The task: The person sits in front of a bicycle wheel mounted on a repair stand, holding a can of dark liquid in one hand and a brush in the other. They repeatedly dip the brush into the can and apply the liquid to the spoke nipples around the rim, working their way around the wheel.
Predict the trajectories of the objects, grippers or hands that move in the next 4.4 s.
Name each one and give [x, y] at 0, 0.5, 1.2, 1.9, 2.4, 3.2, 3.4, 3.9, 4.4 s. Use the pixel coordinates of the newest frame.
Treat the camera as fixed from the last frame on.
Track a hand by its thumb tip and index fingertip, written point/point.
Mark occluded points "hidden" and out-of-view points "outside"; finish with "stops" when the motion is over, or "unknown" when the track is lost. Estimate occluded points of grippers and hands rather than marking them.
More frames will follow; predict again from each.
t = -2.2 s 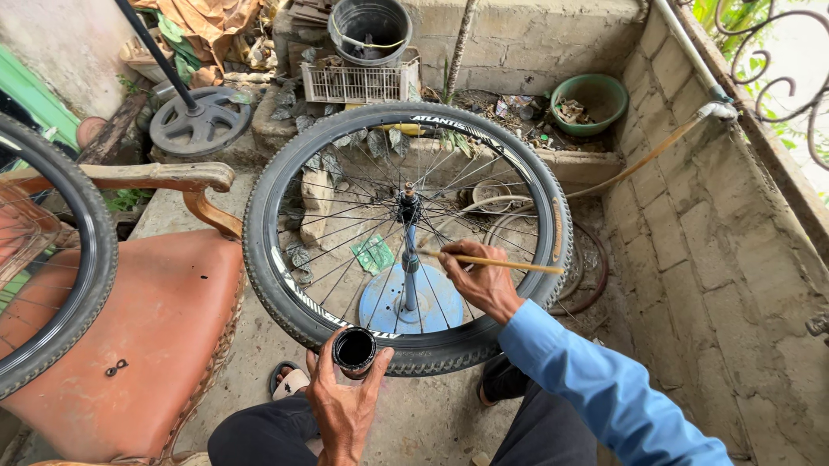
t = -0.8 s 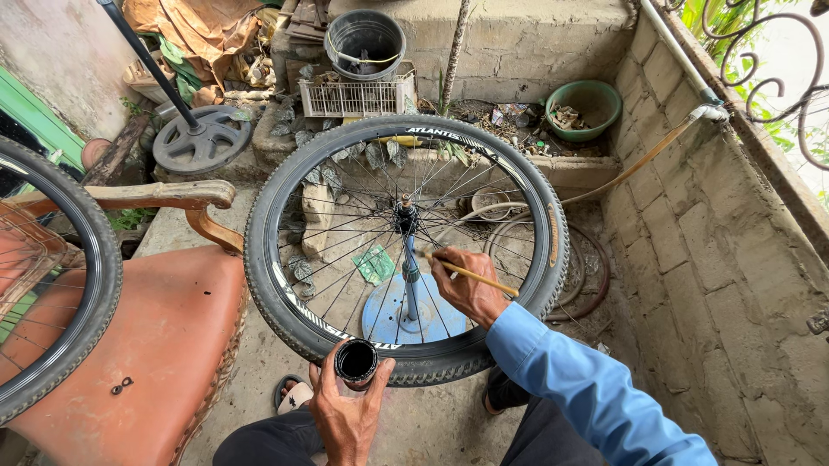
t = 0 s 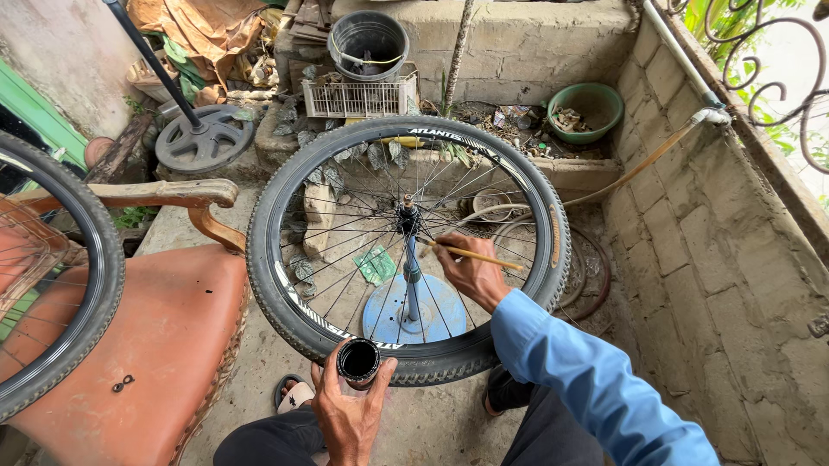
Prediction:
long wooden paintbrush: [471, 255] [475, 273] [485, 289] [536, 332] [555, 351] [552, 342] [533, 341] [483, 322] [495, 325]
small can of black paint: [358, 361] [358, 361] [359, 362] [355, 363] [325, 352] [359, 361] [365, 359] [379, 356] [379, 357]
left hand: [390, 366]/[353, 346] [391, 363]/[352, 343] [391, 365]/[354, 345] [387, 363]/[352, 346] [358, 352]/[326, 336] [390, 364]/[352, 343] [399, 362]/[355, 340] [412, 360]/[369, 336] [411, 360]/[369, 337]
right hand: [434, 243]/[433, 236] [436, 267]/[437, 260] [448, 285]/[446, 278] [476, 326]/[472, 323] [501, 328]/[497, 313] [481, 332]/[471, 328] [445, 345]/[439, 346] [412, 344]/[412, 338] [417, 344]/[417, 338]

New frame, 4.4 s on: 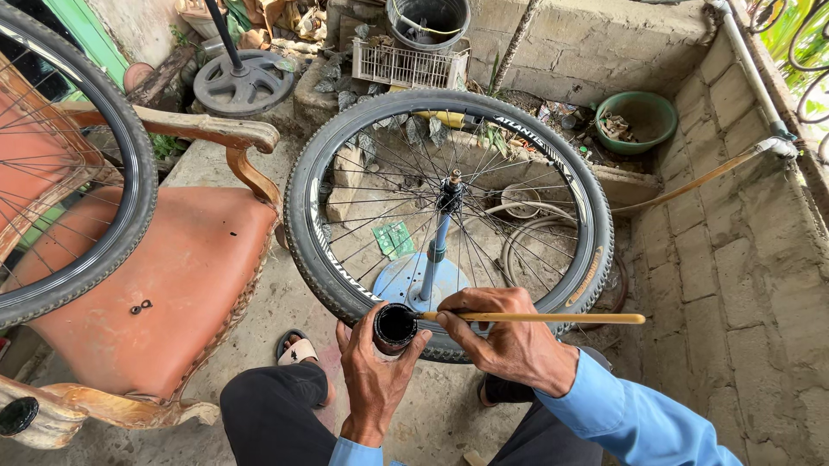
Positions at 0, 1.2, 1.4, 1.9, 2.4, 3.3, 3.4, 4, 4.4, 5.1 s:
long wooden paintbrush: [526, 317] [506, 332] [555, 328] [563, 299] [536, 306] [527, 299] [525, 298] [529, 275] [529, 273] [505, 291]
small can of black paint: [395, 328] [391, 328] [392, 328] [387, 327] [382, 328] stops
right hand: [443, 321]/[443, 315] [437, 328]/[433, 322] [472, 318]/[461, 316] [506, 290]/[497, 285] [485, 305]/[476, 304] [476, 312]/[468, 308] [473, 311]/[466, 305] [478, 283]/[472, 281] [478, 278]/[473, 276] [456, 306]/[452, 303]

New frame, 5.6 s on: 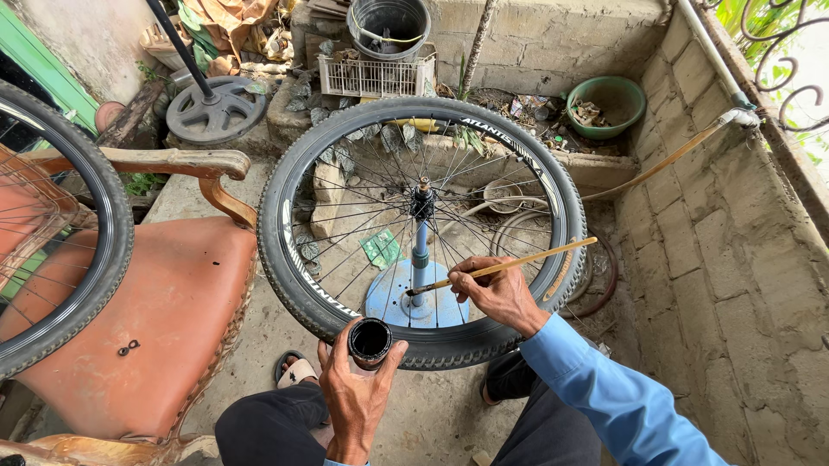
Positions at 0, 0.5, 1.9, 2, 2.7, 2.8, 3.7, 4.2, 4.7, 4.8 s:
long wooden paintbrush: [501, 267] [504, 278] [499, 265] [487, 269] [481, 274] [485, 285] [517, 338] [425, 411] [438, 414] [432, 414]
small can of black paint: [369, 342] [367, 341] [365, 341] [365, 341] [368, 341] [368, 341] [367, 342] [354, 347] stops
left hand: [401, 346]/[361, 323] [399, 345]/[360, 321] [397, 348]/[359, 326] [396, 348]/[359, 327] [399, 347]/[360, 323] [398, 346]/[361, 322] [400, 346]/[360, 322] [388, 351]/[350, 327] stops
right hand: [455, 276]/[450, 277] [453, 279]/[449, 279] [447, 260]/[446, 259] [447, 259]/[445, 253] [436, 265]/[437, 257] [442, 277]/[440, 270] [454, 316]/[451, 316] [425, 437]/[442, 422] [446, 446]/[448, 426] [450, 449]/[443, 427]

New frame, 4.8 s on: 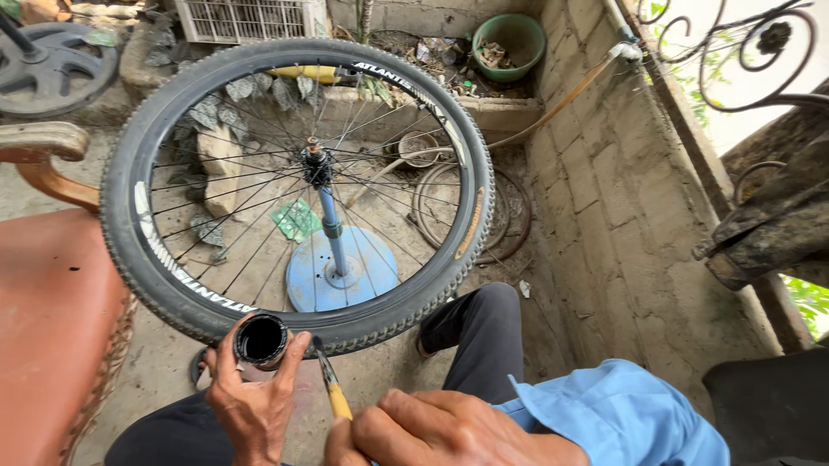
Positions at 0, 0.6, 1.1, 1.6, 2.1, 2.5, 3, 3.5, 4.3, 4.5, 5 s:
long wooden paintbrush: [343, 414] [413, 273] [391, 288] [385, 283] [390, 257] [388, 270] [385, 271] [383, 244] [386, 235] [389, 226] [392, 217]
small can of black paint: [260, 342] [268, 341] [268, 339] [268, 340] [271, 339] [273, 338] [273, 338] [275, 337] stops
right hand: [367, 447]/[355, 427] [352, 281]/[352, 272] [338, 302]/[335, 296] [337, 298]/[330, 292] [339, 261]/[335, 254] [338, 269]/[335, 262] [333, 267]/[328, 260] [341, 240]/[336, 229] [339, 226]/[335, 219] [344, 216]/[340, 211] [345, 207]/[342, 199]

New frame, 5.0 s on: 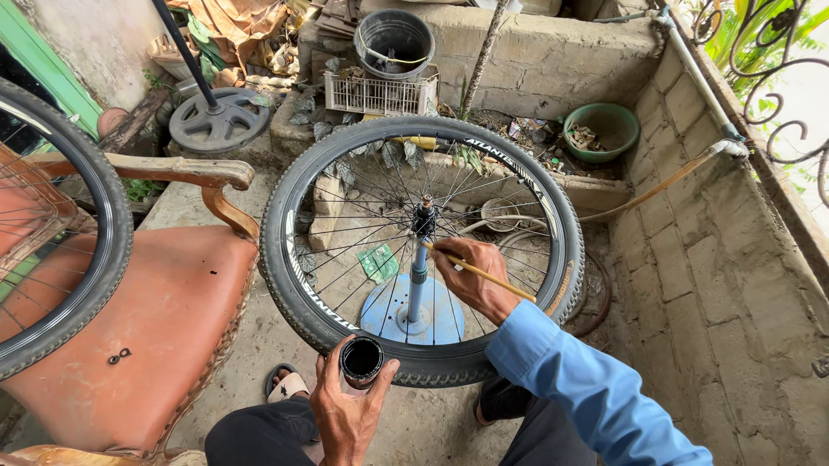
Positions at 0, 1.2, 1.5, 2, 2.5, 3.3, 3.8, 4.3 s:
long wooden paintbrush: [477, 271] [481, 272] [473, 302] [507, 354] [455, 298] [511, 391] [535, 402] [583, 387]
small can of black paint: [361, 361] [365, 359] [362, 361] [349, 363] [343, 357] [339, 365] [355, 369] [376, 366]
left hand: [391, 363]/[351, 340] [395, 362]/[356, 338] [392, 364]/[353, 340] [380, 365]/[344, 339] [375, 360]/[336, 337] [371, 369]/[335, 345] [387, 374]/[352, 348] [408, 372]/[367, 344]
right hand: [436, 255]/[434, 248] [441, 252]/[440, 245] [432, 299]/[428, 291] [448, 326]/[444, 315] [418, 281]/[415, 271] [473, 367]/[472, 351] [493, 379]/[493, 363] [476, 376]/[477, 372]

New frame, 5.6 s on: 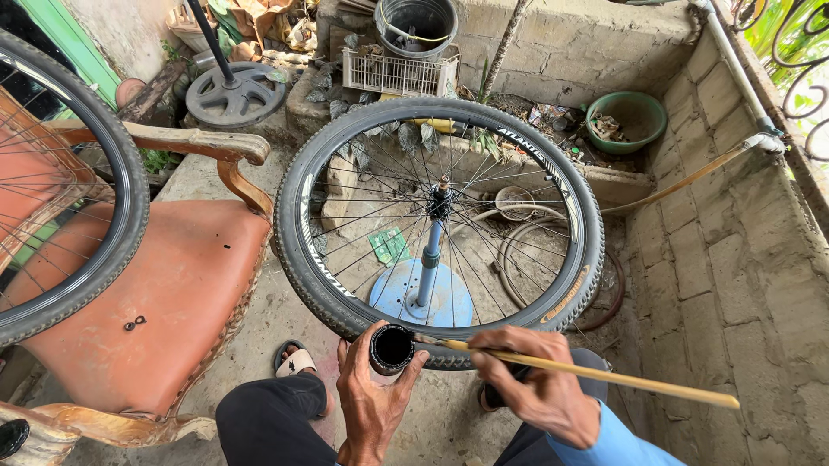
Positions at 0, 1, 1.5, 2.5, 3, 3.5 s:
long wooden paintbrush: [576, 370] [524, 284] [507, 315] [505, 316] [517, 286] [511, 297]
small can of black paint: [391, 349] [370, 349] [367, 348] stops
left hand: [422, 357]/[383, 326] [402, 354]/[361, 328] [398, 354]/[360, 327] stops
right hand: [479, 357]/[473, 349] [469, 262]/[470, 254] [455, 301]/[454, 294] [454, 318]/[449, 313] [462, 274]/[459, 271] [455, 284]/[452, 279]

